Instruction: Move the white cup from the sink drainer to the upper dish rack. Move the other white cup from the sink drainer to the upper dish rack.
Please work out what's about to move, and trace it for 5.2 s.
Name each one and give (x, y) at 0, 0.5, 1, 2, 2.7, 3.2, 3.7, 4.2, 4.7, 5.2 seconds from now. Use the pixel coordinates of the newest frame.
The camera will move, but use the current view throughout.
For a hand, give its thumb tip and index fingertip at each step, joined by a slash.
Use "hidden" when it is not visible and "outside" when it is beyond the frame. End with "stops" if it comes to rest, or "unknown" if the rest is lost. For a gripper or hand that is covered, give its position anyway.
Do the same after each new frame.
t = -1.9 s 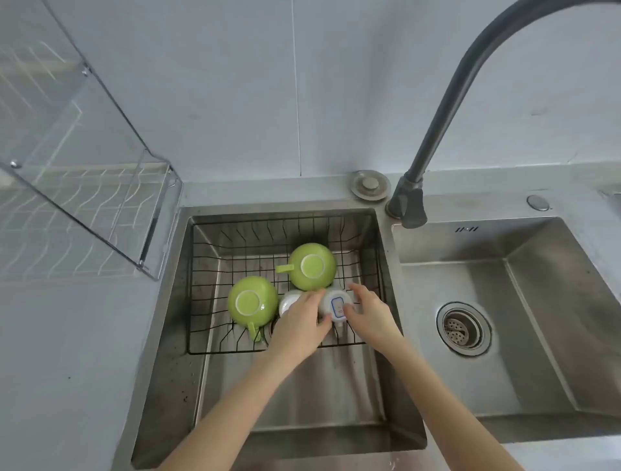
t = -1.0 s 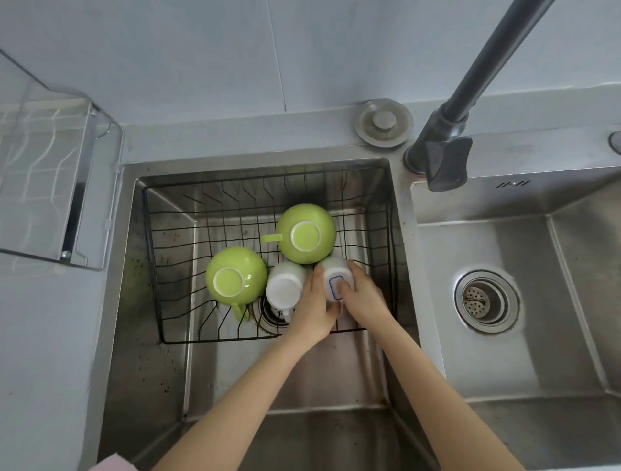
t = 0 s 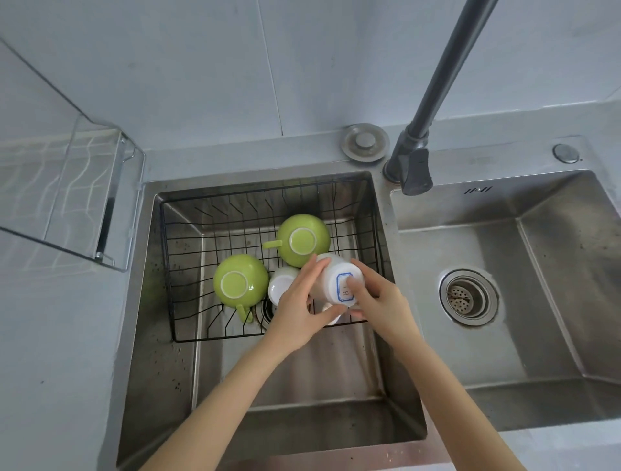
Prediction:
white mug with blue label: (338, 280) (334, 294) (251, 322) hidden outside outside outside stops
left hand: (344, 306)/(333, 258) (341, 321)/(333, 273) (231, 369)/(212, 307) unknown
right hand: (350, 280)/(344, 259) (341, 330)/(348, 279) (249, 372)/(234, 318) unknown

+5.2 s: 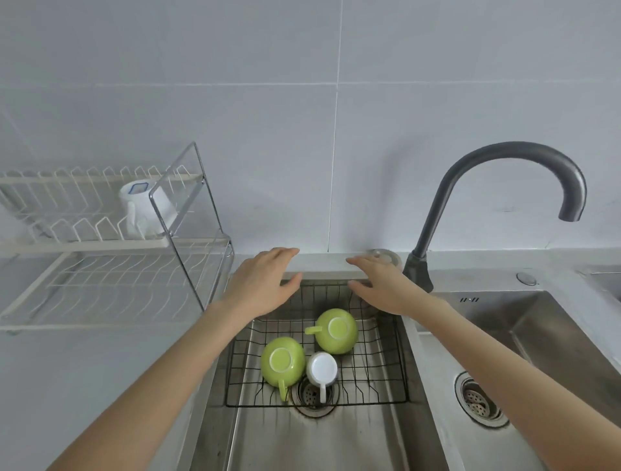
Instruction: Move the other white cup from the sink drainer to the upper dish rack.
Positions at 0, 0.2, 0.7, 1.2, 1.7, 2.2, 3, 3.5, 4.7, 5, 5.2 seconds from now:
plain white mug: (321, 369) (321, 369) (321, 369) (322, 367) (325, 363) (333, 356) (276, 305) (114, 236) (55, 188) (67, 202) (69, 204)
left hand: (302, 271)/(298, 243) (311, 293)/(305, 270) (320, 350)/(310, 334) (318, 369)/(311, 360) (324, 366)/(319, 352) (336, 374)/(323, 341) (272, 320)/(260, 283) (117, 251)/(106, 214) (59, 198)/(60, 175) (69, 210)/(74, 189) (71, 210)/(74, 194)
right hand: (348, 283)/(346, 258) (354, 305)/(352, 284) (342, 349)/(343, 337) (331, 365)/(336, 358) (336, 355)/(334, 352) (348, 342)/(340, 350) (282, 317)/(288, 286) (132, 248)/(152, 213) (61, 198)/(81, 164) (73, 210)/(93, 179) (74, 210)/(94, 182)

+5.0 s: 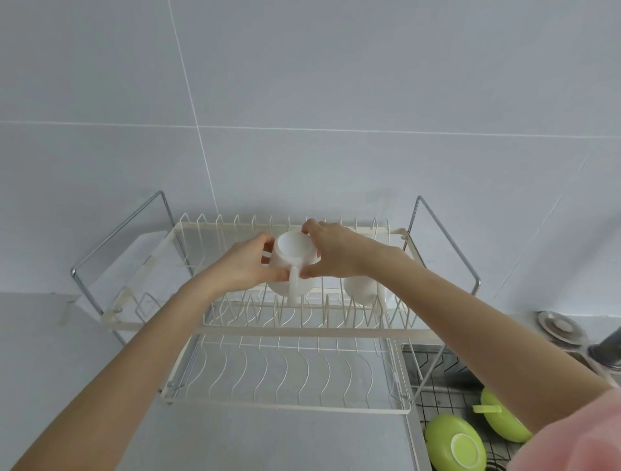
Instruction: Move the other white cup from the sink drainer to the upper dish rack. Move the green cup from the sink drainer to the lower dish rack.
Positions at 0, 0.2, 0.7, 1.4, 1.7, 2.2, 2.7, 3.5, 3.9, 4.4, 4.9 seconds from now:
green cup: (454, 445) (454, 445) (454, 445) (454, 445) (454, 445) (454, 445) (454, 445) (455, 445) (451, 446) (473, 444) (509, 466)
left hand: (296, 273)/(283, 244) (295, 273)/(281, 250) (285, 275)/(276, 244) (424, 229)/(399, 180) (559, 258)/(522, 198) (600, 352)/(558, 298) (522, 404)/(479, 366) (459, 449)/(442, 440) (456, 446)/(433, 439) (476, 442)/(448, 426) (514, 469)/(478, 442)
right hand: (299, 273)/(306, 234) (298, 273)/(304, 236) (307, 270)/(307, 229) (473, 247)/(455, 188) (596, 284)/(575, 221) outside/(613, 316) (560, 414)/(537, 384) (481, 440)/(475, 430) (473, 448)/(472, 429) (500, 445)/(495, 430) (545, 465)/(534, 445)

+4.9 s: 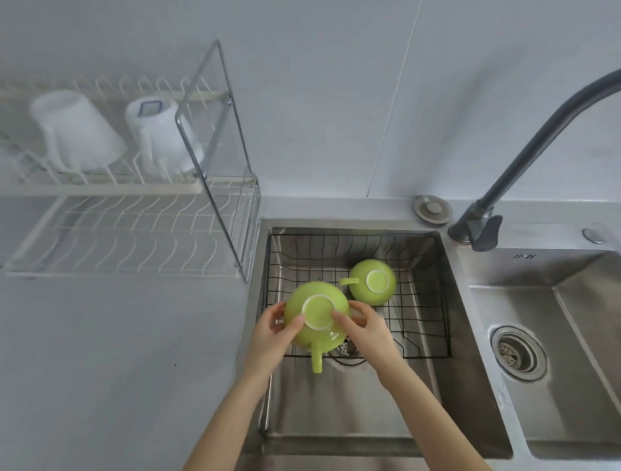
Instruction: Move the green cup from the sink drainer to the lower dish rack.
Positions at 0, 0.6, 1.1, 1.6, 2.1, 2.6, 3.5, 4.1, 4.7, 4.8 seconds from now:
green cup: (316, 316) (229, 339) (166, 310) (174, 257) (180, 254) (182, 253) (198, 224) stops
left hand: (303, 315)/(291, 299) (206, 350)/(199, 323) (145, 327)/(139, 284) (157, 271)/(149, 233) (163, 256)/(161, 232) (165, 268)/(158, 227) (182, 237)/(177, 202) (173, 239)/(164, 203) (164, 289)/(166, 248) (175, 297)/(177, 257)
right hand: (330, 311)/(343, 300) (240, 334)/(263, 316) (170, 300)/(198, 288) (176, 251)/(192, 263) (182, 240)/(202, 254) (172, 263)/(199, 229) (191, 233)/(212, 202) (188, 240)/(210, 204) (201, 295)/(215, 252) (215, 304)/(229, 261)

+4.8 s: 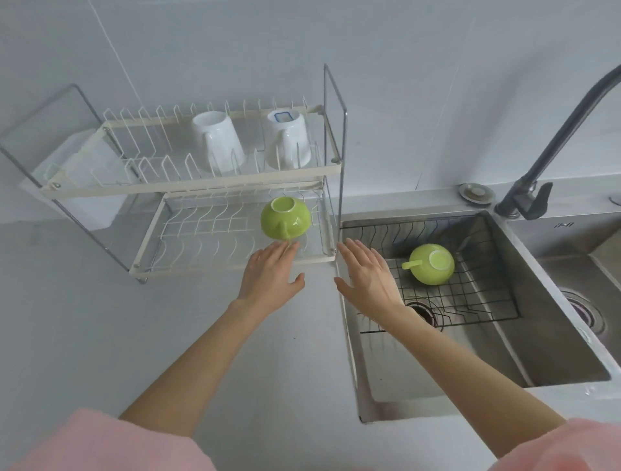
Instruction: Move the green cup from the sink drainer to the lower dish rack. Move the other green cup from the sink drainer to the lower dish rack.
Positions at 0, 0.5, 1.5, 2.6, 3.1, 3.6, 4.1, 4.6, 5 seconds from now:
green cup: (431, 264) (431, 264) (433, 261) (435, 278) (448, 273) (440, 280) (365, 287) (266, 275) (226, 248)
left hand: (301, 271)/(295, 239) (387, 281)/(378, 248) (444, 256)/(425, 236) (445, 267)/(420, 261) (460, 267)/(438, 259) (454, 282)/(425, 267) (359, 312)/(334, 267) (258, 299)/(237, 259) (218, 267)/(199, 237)
right hand: (335, 273)/(340, 237) (415, 282)/(417, 246) (451, 265)/(456, 248) (455, 258)/(453, 250) (484, 265)/(485, 252) (469, 274)/(466, 265) (382, 275)/(381, 272) (269, 270)/(289, 251) (220, 263)/(248, 225)

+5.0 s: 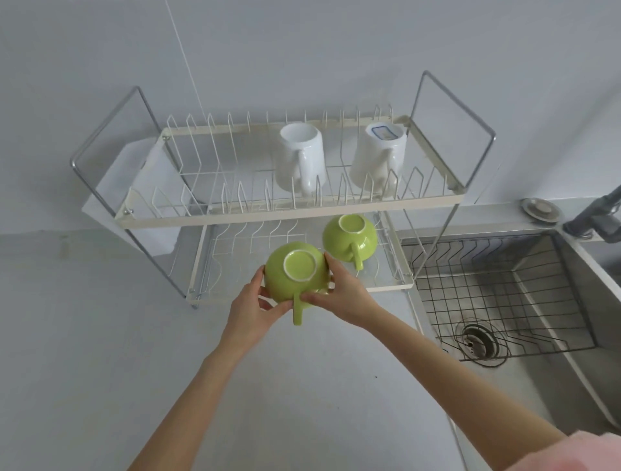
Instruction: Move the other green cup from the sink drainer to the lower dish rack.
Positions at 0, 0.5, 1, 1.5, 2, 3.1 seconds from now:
green cup: (296, 274) (280, 257) (280, 259) (279, 245) stops
left hand: (295, 299)/(268, 261) (278, 278)/(255, 253) (279, 278)/(252, 247) (278, 260)/(259, 234) (278, 256)/(262, 232) (273, 265)/(256, 233)
right hand: (300, 295)/(322, 249) (283, 266)/(303, 229) (287, 273)/(301, 235) (290, 260)/(299, 231) (291, 258)/(299, 227) (300, 261)/(301, 219)

